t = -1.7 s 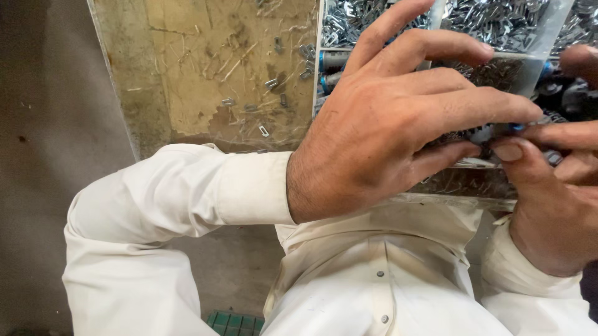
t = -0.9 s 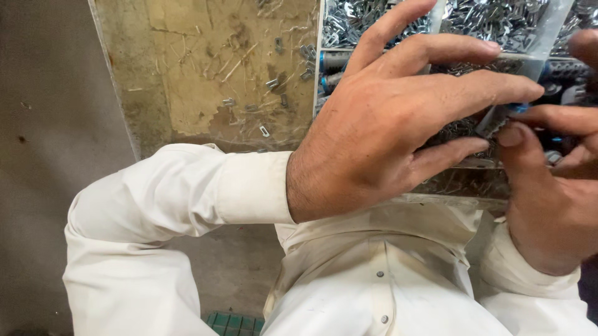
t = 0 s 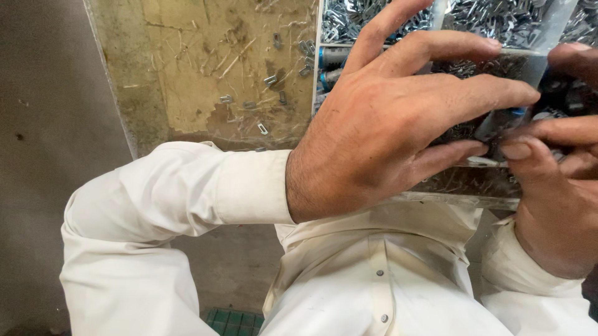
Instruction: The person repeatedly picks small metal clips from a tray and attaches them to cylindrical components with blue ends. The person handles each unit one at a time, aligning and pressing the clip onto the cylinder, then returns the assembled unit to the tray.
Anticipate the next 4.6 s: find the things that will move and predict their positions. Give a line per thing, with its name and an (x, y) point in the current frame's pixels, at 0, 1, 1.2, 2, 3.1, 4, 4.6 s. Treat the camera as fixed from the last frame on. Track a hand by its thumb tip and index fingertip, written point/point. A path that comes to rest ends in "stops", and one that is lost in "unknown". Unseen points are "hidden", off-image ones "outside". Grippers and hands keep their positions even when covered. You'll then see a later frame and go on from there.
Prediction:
grey lock cylinder with blue end: (500, 124) (479, 160) (454, 320) (427, 287) (350, 234) (396, 242) (404, 250)
left hand: (476, 150)/(530, 95) (452, 177)/(497, 151) (449, 327)/(466, 313) (422, 303)/(430, 273) (357, 252)/(346, 216) (396, 262)/(394, 224) (401, 268)/(407, 235)
right hand: (518, 140)/(522, 140) (579, 174)/outside outside outside (380, 238)/(371, 229) (415, 256)/(426, 249) (420, 256)/(424, 249)

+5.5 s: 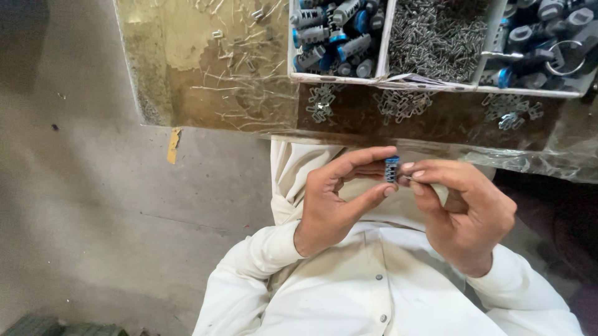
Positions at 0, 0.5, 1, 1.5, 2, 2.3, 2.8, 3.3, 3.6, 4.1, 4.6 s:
grey lock cylinder with blue end: (392, 170) (386, 172) (331, 159) (326, 155) (320, 154) (327, 157) (343, 165) (357, 172) (332, 160) (359, 171) (374, 175)
left hand: (391, 191)/(389, 150) (384, 195)/(383, 152) (337, 178)/(326, 140) (333, 174)/(322, 137) (329, 172)/(316, 136) (333, 177)/(321, 139) (348, 189)/(338, 149) (359, 194)/(353, 153) (338, 181)/(328, 142) (361, 192)/(354, 150) (374, 197)/(372, 156)
right hand: (416, 180)/(424, 173) (410, 168)/(409, 154) (361, 144)/(347, 123) (360, 145)/(343, 124) (349, 156)/(328, 135) (355, 146)/(355, 137) (355, 166)/(358, 154) (364, 175)/(365, 162) (353, 156)/(344, 136) (380, 179)/(382, 163) (385, 177)/(391, 168)

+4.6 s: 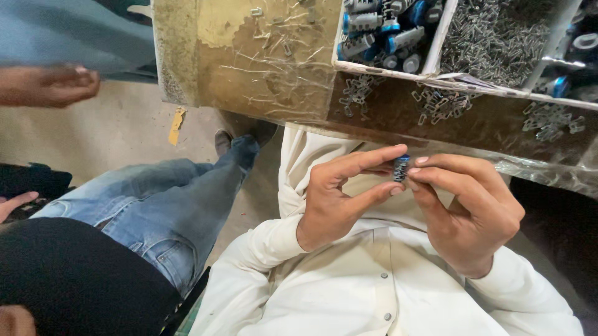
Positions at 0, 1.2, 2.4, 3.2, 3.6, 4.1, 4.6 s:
grey lock cylinder with blue end: (400, 169) (425, 177) (408, 164) (399, 155) (404, 159) (412, 167) (422, 168)
left hand: (397, 192)/(400, 149) (419, 199)/(426, 156) (403, 188)/(408, 144) (397, 180)/(396, 136) (400, 183)/(401, 139) (408, 187)/(412, 145) (405, 190)/(414, 148)
right hand: (412, 171)/(420, 163) (441, 178)/(455, 166) (437, 166)/(439, 147) (424, 148)/(432, 140) (419, 158)/(429, 146) (424, 176)/(435, 167) (427, 173)/(440, 152)

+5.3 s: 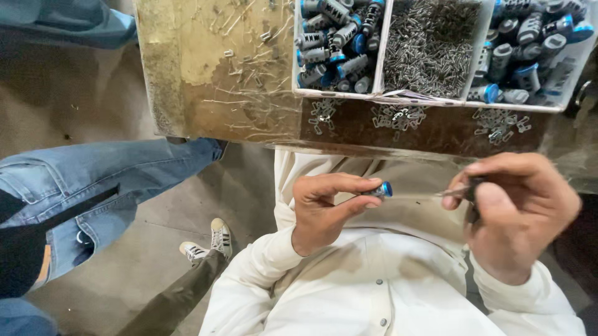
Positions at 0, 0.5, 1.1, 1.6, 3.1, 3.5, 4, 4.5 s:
black-headed keys on a ring: (477, 193) (416, 198) hidden hidden hidden hidden hidden hidden
grey lock cylinder with blue end: hidden hidden hidden (378, 171) (436, 16) (445, 17) (453, 7) (453, 10)
left hand: (374, 203)/(374, 182) (376, 213)/(369, 174) (364, 186)/(371, 168) (369, 189)/(346, 146) (422, 49)/outside (431, 51)/outside (437, 46)/outside (434, 49)/outside
right hand: (491, 176)/(476, 168) (396, 202)/(398, 177) (390, 96)/(377, 72) (385, 172)/(382, 149) (454, 25)/(468, 18) (460, 34)/(476, 29) (458, 61)/(477, 41) (467, 54)/(484, 41)

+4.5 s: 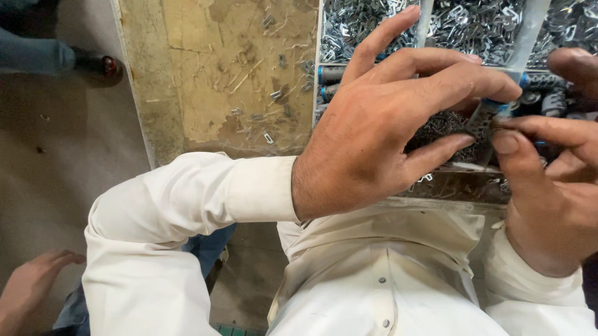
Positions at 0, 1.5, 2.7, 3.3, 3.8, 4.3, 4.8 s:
grey lock cylinder with blue end: (486, 116) (477, 116) (483, 115) (483, 125) (480, 125) (482, 120) (481, 149)
left hand: (460, 143)/(508, 92) (455, 136)/(506, 92) (464, 139)/(510, 88) (462, 149)/(508, 99) (462, 149)/(506, 97) (462, 139)/(514, 98) (459, 158)/(513, 122)
right hand: (492, 140)/(510, 127) (494, 135)/(508, 130) (500, 128)/(506, 119) (504, 139)/(511, 141) (493, 144)/(506, 138) (504, 142)/(511, 128) (503, 185)/(511, 156)

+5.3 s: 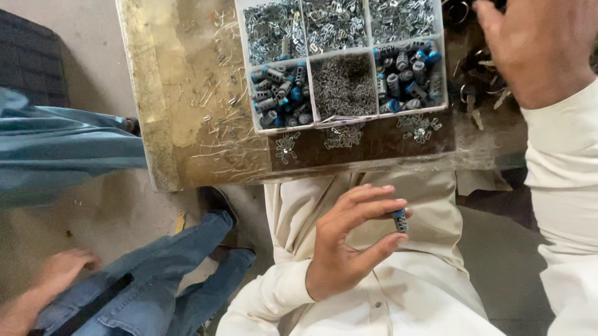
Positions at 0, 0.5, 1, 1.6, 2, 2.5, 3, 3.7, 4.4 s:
grey lock cylinder with blue end: (400, 220) (382, 220) (384, 219) (377, 214) (335, 190) (303, 181) (357, 187) (348, 182) (356, 184)
small metal clip: hidden hidden hidden hidden (362, 150) (362, 150) (362, 150) (364, 151) (366, 187)
left hand: (401, 243)/(397, 208) (384, 240)/(380, 206) (384, 235)/(384, 203) (378, 231)/(376, 199) (340, 205)/(331, 176) (311, 194)/(299, 168) (359, 203)/(354, 170) (352, 199)/(345, 168) (360, 201)/(353, 168)
right hand: (512, 20)/(529, 14) (549, 16)/(554, 12) (510, 60)/(510, 53) (450, 109)/(451, 95) (366, 183)/(360, 168) (331, 179)/(327, 168) (373, 188)/(379, 181) (372, 173)/(370, 157) (371, 188)/(374, 177)

